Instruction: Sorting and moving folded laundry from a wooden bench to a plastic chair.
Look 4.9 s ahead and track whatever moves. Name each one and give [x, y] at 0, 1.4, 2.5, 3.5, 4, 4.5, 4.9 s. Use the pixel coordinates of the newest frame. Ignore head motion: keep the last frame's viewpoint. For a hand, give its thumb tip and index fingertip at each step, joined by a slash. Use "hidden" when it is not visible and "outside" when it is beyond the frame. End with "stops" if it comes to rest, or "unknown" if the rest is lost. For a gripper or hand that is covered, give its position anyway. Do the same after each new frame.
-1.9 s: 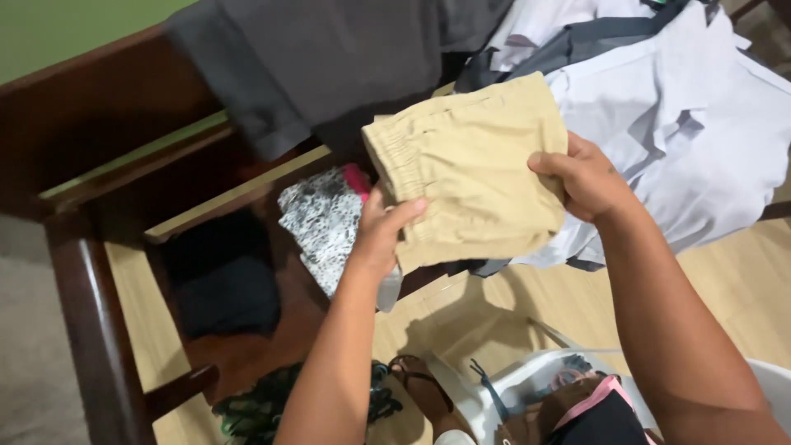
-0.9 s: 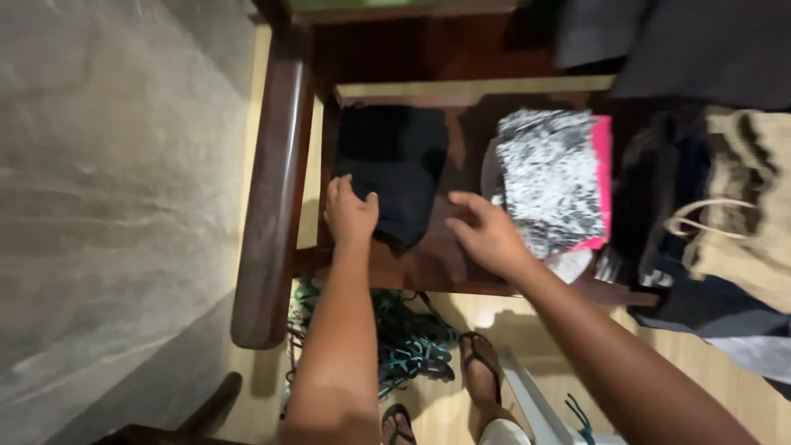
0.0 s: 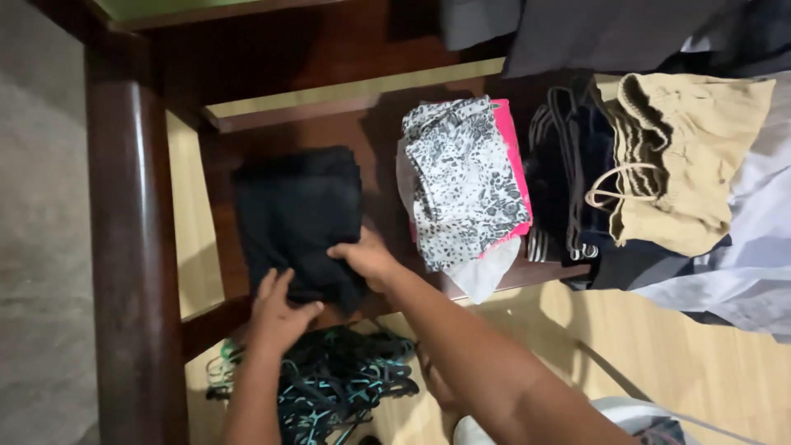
beige drawstring shorts: [682, 161] [682, 161] [682, 161] [682, 161] [686, 117] [576, 160] [625, 217]
folded black garment: [300, 225] [372, 235] [467, 374] outside outside [613, 225] [636, 288]
clothes stack with leopard-print top: [465, 185] [469, 169] [383, 285] stops
stack of folded navy and dark clothes: [571, 179] [571, 179] [571, 179] [571, 179] [755, 244] [623, 171] [657, 240]
left hand: [322, 305]/[293, 270] [363, 254]/[313, 241] outside/[435, 411] [785, 231]/[790, 172] [700, 170]/[623, 143] [548, 219]/[482, 188] [489, 278]/[409, 254]
right hand: [336, 252]/[337, 228] [475, 164]/[507, 136] [586, 331]/[520, 341] [763, 213]/[735, 221] [717, 167]/[701, 164] [577, 202]/[556, 189] [645, 288]/[657, 253]

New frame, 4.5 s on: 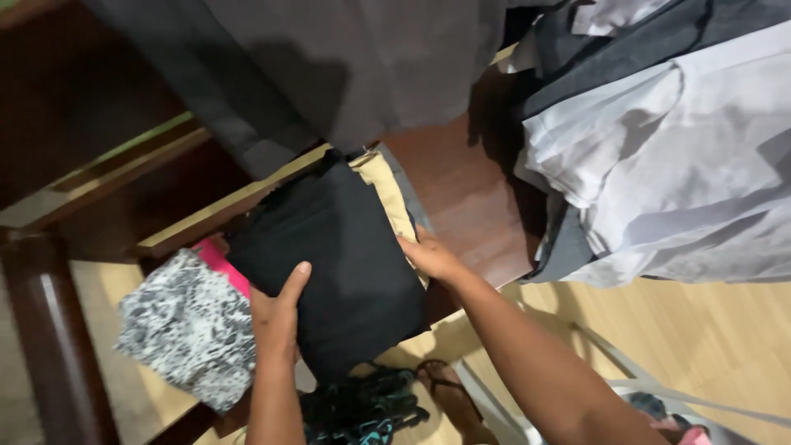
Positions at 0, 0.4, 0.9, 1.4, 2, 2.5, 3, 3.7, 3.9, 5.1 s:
beige drawstring shorts: [388, 198] [394, 248] [544, 413] [544, 413] [544, 413] [544, 413] [544, 413] [544, 413] [544, 413] hidden
folded black garment: [331, 266] [325, 321] outside stops
stack of folded navy and dark clothes: [412, 204] [424, 264] [539, 394] [539, 394] [539, 394] [539, 394] [539, 394] [539, 394] [539, 394] hidden
pile of white and gray shirts on hangers: [667, 155] [667, 155] [667, 155] [667, 155] [789, 331] outside outside hidden hidden hidden
left hand: [308, 266]/[273, 245] [283, 323]/[204, 315] [395, 440]/[349, 414] outside/[633, 422] [738, 305]/[766, 245] outside [785, 193]/outside [692, 252]/[672, 197] [545, 315]/[510, 264] outside
right hand: [395, 234]/[391, 222] [441, 303]/[462, 268] outside outside outside outside outside [763, 210]/[774, 171] [744, 182]/[773, 135] outside

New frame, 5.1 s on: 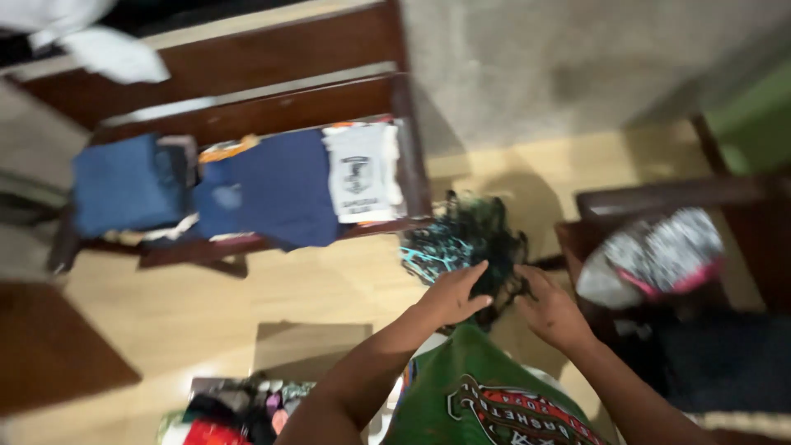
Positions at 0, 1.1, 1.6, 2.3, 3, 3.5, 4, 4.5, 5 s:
left hand: [488, 299]/[481, 258] [322, 335]/[290, 323] [220, 438]/outside [143, 433]/outside outside outside outside outside outside
right hand: [519, 299]/[520, 266] [285, 298]/[256, 277] [175, 340]/[143, 335] [108, 406]/[71, 433] [105, 410]/[70, 444] [57, 426]/outside outside outside outside

